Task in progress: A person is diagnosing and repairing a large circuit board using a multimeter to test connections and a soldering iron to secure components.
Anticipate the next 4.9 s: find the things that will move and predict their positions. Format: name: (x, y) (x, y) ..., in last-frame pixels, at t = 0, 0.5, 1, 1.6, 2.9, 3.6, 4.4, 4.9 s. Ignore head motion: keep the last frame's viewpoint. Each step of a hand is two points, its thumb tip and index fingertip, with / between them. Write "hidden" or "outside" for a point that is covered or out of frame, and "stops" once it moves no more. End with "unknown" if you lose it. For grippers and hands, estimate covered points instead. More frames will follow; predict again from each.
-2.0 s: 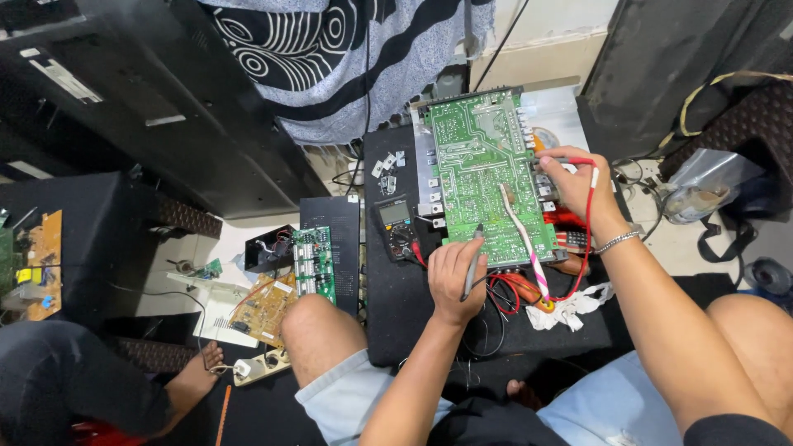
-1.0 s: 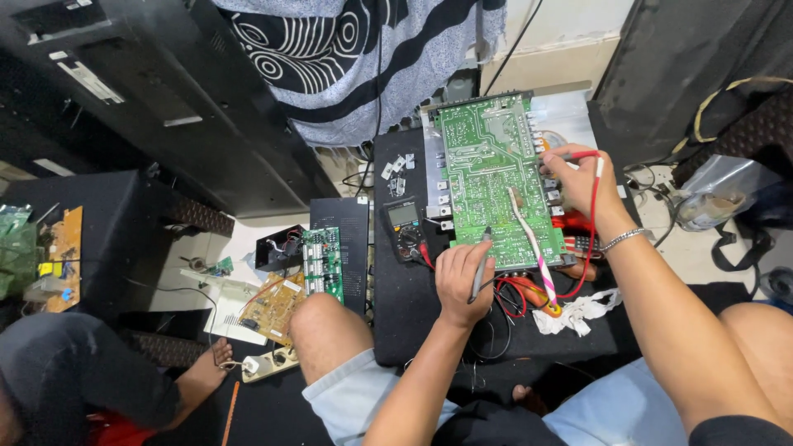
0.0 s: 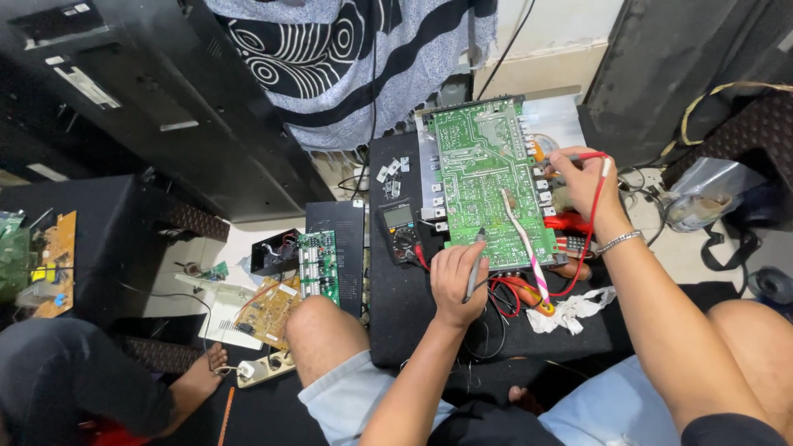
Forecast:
grey multimeter probe with black lead: (475, 266) (475, 267) (476, 267) (473, 266) (471, 267) (465, 269) (458, 271) (438, 260)
multimeter probe with red lead: (570, 159) (569, 161) (568, 164) (568, 168) (544, 181) (471, 158) (487, 181) (492, 201)
left hand: (486, 257)/(484, 244) (486, 258)/(485, 244) (488, 259)/(486, 244) (484, 258)/(482, 244) (482, 260)/(481, 245) (477, 262)/(475, 246) (468, 261)/(464, 245) (446, 247)/(444, 236)
right hand: (553, 159)/(548, 158) (553, 161)/(548, 159) (550, 164)/(546, 159) (551, 165)/(546, 162) (526, 181)/(521, 179) (456, 163)/(453, 157) (466, 185)/(463, 183) (472, 201)/(465, 199)

